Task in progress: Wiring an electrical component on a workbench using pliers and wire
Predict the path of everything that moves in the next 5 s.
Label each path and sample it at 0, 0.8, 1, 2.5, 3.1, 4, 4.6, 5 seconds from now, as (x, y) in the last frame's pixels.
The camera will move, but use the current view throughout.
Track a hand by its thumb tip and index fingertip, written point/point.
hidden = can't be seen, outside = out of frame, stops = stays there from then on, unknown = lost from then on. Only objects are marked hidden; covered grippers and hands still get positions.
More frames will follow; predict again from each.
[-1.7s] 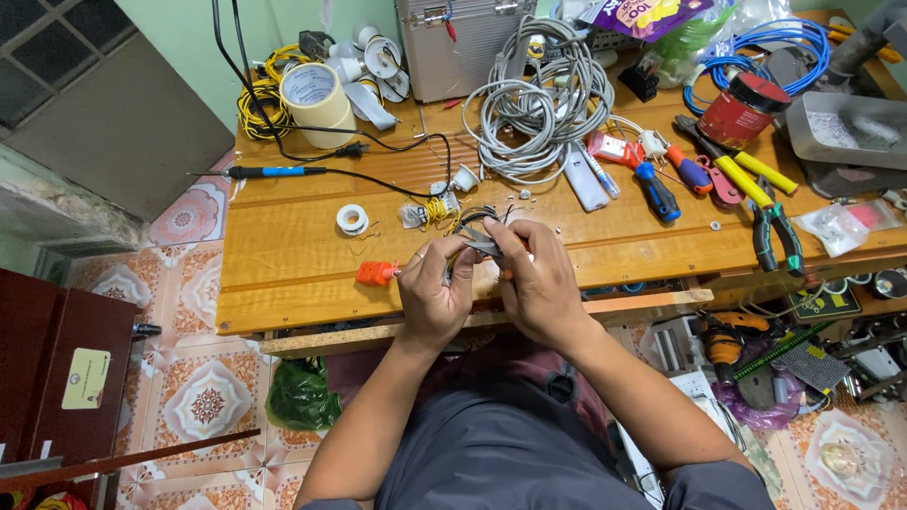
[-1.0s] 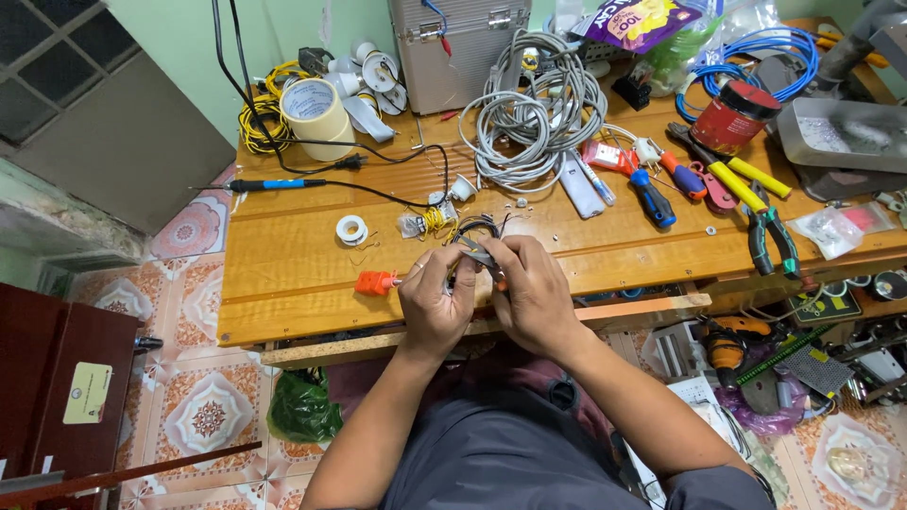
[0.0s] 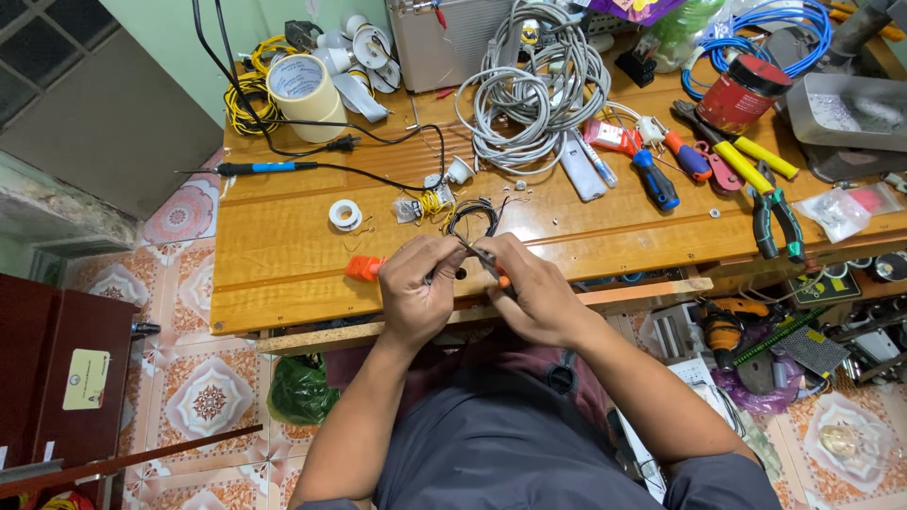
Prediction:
orange-handled wire stripper pliers: (490, 265) (535, 244) (528, 258) (589, 220) stops
orange plug with metal stem, white cap and wires: (374, 268) (367, 269) (369, 268) (390, 273) (384, 273) (394, 270) (403, 249) (403, 247)
left hand: (463, 246)/(470, 250) (452, 240)/(462, 244) (451, 241)/(462, 243) (494, 263)/(497, 264) (493, 272)/(493, 270) (504, 269)/(506, 267) stops
right hand: (495, 287)/(470, 247) (528, 272)/(508, 219) (524, 278)/(505, 236) (499, 274)/(494, 254) (499, 272)/(497, 271) (515, 273)/(517, 274) (524, 267)/(524, 265) (515, 263)/(512, 262)

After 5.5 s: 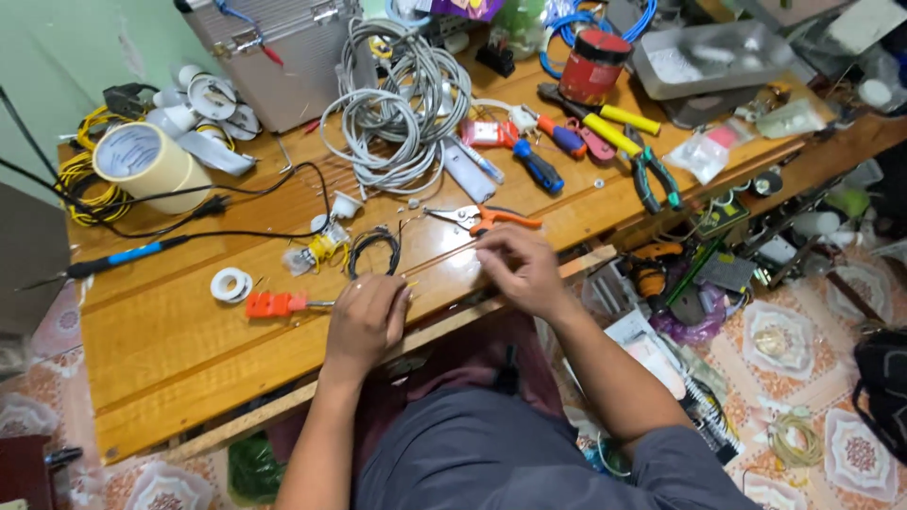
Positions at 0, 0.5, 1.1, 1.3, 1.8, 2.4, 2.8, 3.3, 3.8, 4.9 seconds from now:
white lamp socket with brass thread: (344, 207) (344, 207) (344, 207) (344, 207) (344, 207) (344, 207) (344, 207) (344, 207) (349, 182) (377, 144)
left hand: (409, 288)/(405, 283) (416, 286)/(403, 277) (148, 402)/(130, 400) (88, 451)/(75, 452) (327, 332)/(305, 320) (329, 341)/(306, 327) (252, 325)/(227, 314) (349, 235)/(322, 198) (347, 201)/(333, 159) (316, 178)/(302, 158)
right hand: (477, 252)/(473, 246) (507, 232)/(508, 208) (516, 214)/(523, 209) (515, 215)/(524, 211) (510, 218)/(522, 213) (480, 250)/(484, 244) (435, 272)/(433, 254) (384, 230)/(373, 204) (354, 158)/(338, 145) (366, 167)/(380, 120)

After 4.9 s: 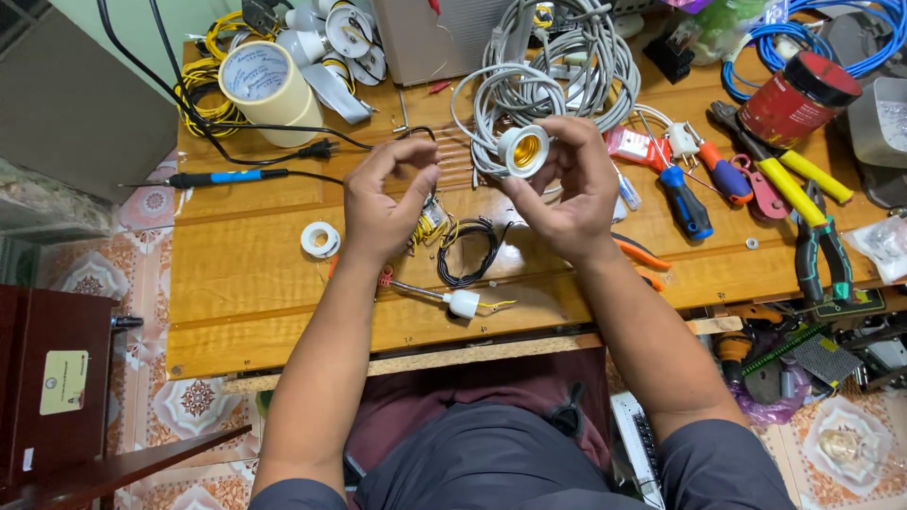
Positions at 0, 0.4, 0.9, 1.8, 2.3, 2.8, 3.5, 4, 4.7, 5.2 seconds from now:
orange plug with metal stem, white cap and wires: (384, 279) (384, 279) (384, 279) (384, 279) (384, 279) (384, 279) (379, 284) (372, 291) (353, 332) (356, 327)
white lamp socket with brass thread: (523, 150) (510, 157) (510, 165) (465, 210) (466, 205) (506, 178) (536, 281) (527, 288) stops
left hand: (442, 170)/(434, 144) (442, 220)/(436, 167) (417, 225)/(427, 177) (462, 230)/(461, 157) (472, 226)/(460, 154) (468, 238)/(459, 201) (490, 320)/(490, 311) (484, 311)/(491, 304) (483, 335)/(490, 327) (480, 330)/(487, 324)
right hand: (505, 177)/(540, 127) (493, 177)/(529, 130) (492, 185)/(526, 137) (462, 235)/(469, 179) (464, 231)/(467, 172) (493, 201)/(516, 152) (532, 299)/(545, 260) (527, 313)/(539, 263) (551, 304)/(516, 262) (551, 309)/(519, 262)

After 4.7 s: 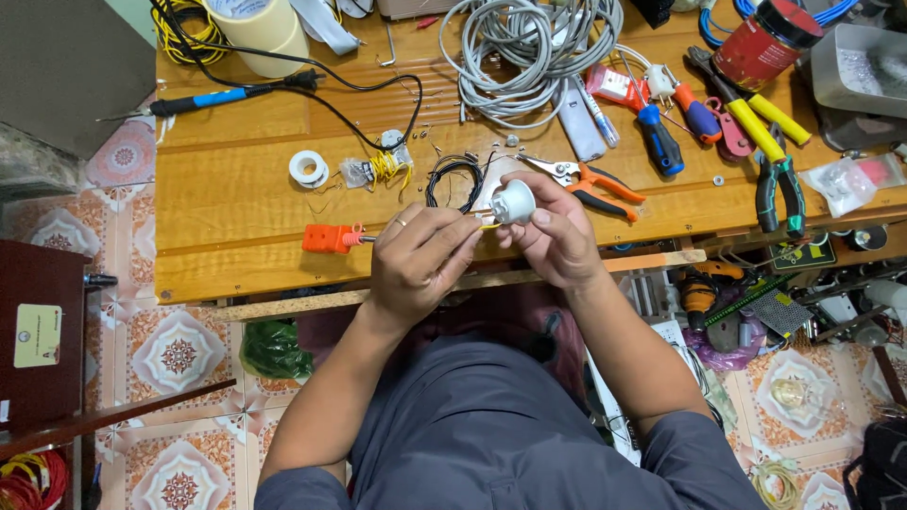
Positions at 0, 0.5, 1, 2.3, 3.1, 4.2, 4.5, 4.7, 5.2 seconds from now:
orange plug with metal stem, white cap and wires: (351, 238) (361, 234) (362, 235) (370, 240) (333, 266) (376, 256) (376, 245) (380, 235) (386, 227)
white lamp socket with brass thread: (513, 203) (513, 204) (510, 203) (479, 246) (514, 195) (521, 189) (521, 189) (518, 190) (540, 245)
left hand: (477, 232)/(484, 224) (474, 228)/(481, 223) (475, 226)/(481, 221) (464, 242)/(464, 237) (463, 233)/(471, 229) (490, 252)/(494, 252) (484, 237)/(487, 236) stops
right hand: (538, 216)/(506, 181) (539, 219)/(509, 179) (533, 218)/(507, 180) (469, 275)/(486, 213) (503, 214)/(516, 171) (497, 261)/(495, 258) (499, 221)/(526, 153) (499, 207)/(510, 162) (510, 262)/(532, 217)

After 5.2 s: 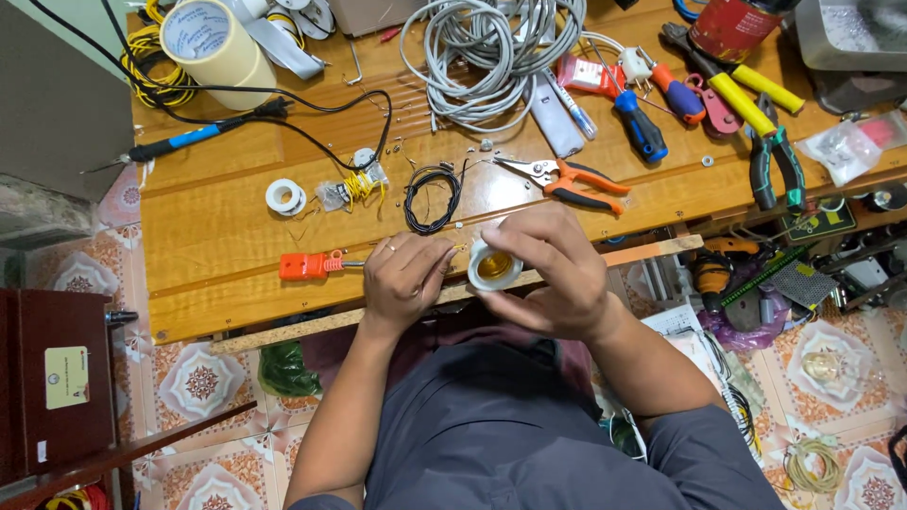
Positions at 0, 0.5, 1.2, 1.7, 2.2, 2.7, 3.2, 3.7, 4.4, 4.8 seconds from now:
orange-handled wire stripper pliers: (561, 177) (561, 177) (561, 177) (552, 185) (566, 171) (544, 217) (489, 263) (474, 249) (469, 248) (466, 252)
orange plug with metal stem, white cap and wires: (333, 262) (334, 263) (325, 268) (323, 270) (320, 269) (292, 275) (301, 280) (312, 275) (315, 283) (319, 296)
white lamp socket with brass thread: (493, 264) (488, 266) (489, 212) (464, 220) stops
left hand: (453, 250)/(454, 246) (451, 249)/(454, 245) (445, 243)/(447, 239) (441, 243)/(443, 235) (440, 232)/(437, 226) (395, 212)/(399, 207) (391, 241)/(402, 233) (432, 238)/(432, 237) (427, 234)/(429, 241) (431, 243)/(433, 244)
right hand: (472, 281)/(484, 235) (463, 282)/(480, 236) (482, 226)/(489, 184) (522, 204)/(533, 171) (568, 182)/(572, 155) (528, 237)/(511, 213) (479, 276)/(454, 216) (472, 257)/(452, 206) (469, 261)/(451, 209) (464, 261)/(444, 210)

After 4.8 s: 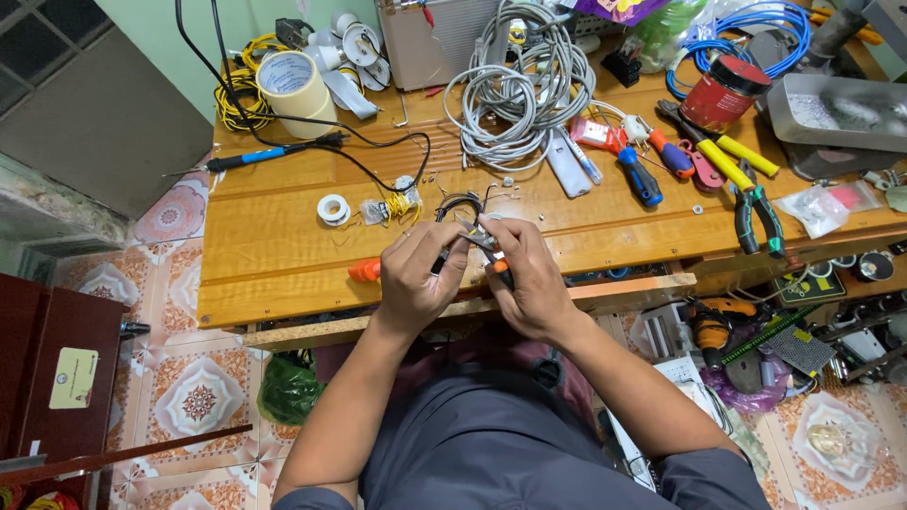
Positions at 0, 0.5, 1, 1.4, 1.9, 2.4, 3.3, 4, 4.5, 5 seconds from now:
orange-handled wire stripper pliers: (492, 254) (494, 266) (502, 269) (504, 264) (505, 265) (502, 274) (561, 208) (567, 191) stops
orange plug with metal stem, white cap and wires: (374, 269) (364, 260) (366, 258) (363, 267) (357, 269) (368, 267) (338, 241) (355, 244) (351, 242) (359, 245)
left hand: (468, 235)/(470, 236) (465, 241)/(470, 247) (468, 244)/(473, 250) (469, 240)/(475, 242) (472, 245)/(478, 241) (472, 253)/(484, 253) (449, 222)/(460, 212) (468, 233)/(474, 226) (465, 237)/(469, 234) (470, 238)/(469, 233)
right hand: (487, 265)/(477, 217) (486, 281)/(471, 235) (495, 299)/(471, 243) (497, 294)/(476, 241) (497, 293)/(479, 236) (489, 294)/(476, 240) (553, 225)/(557, 187) (547, 212)/(551, 174) (473, 236)/(471, 234) (498, 244)/(505, 198)

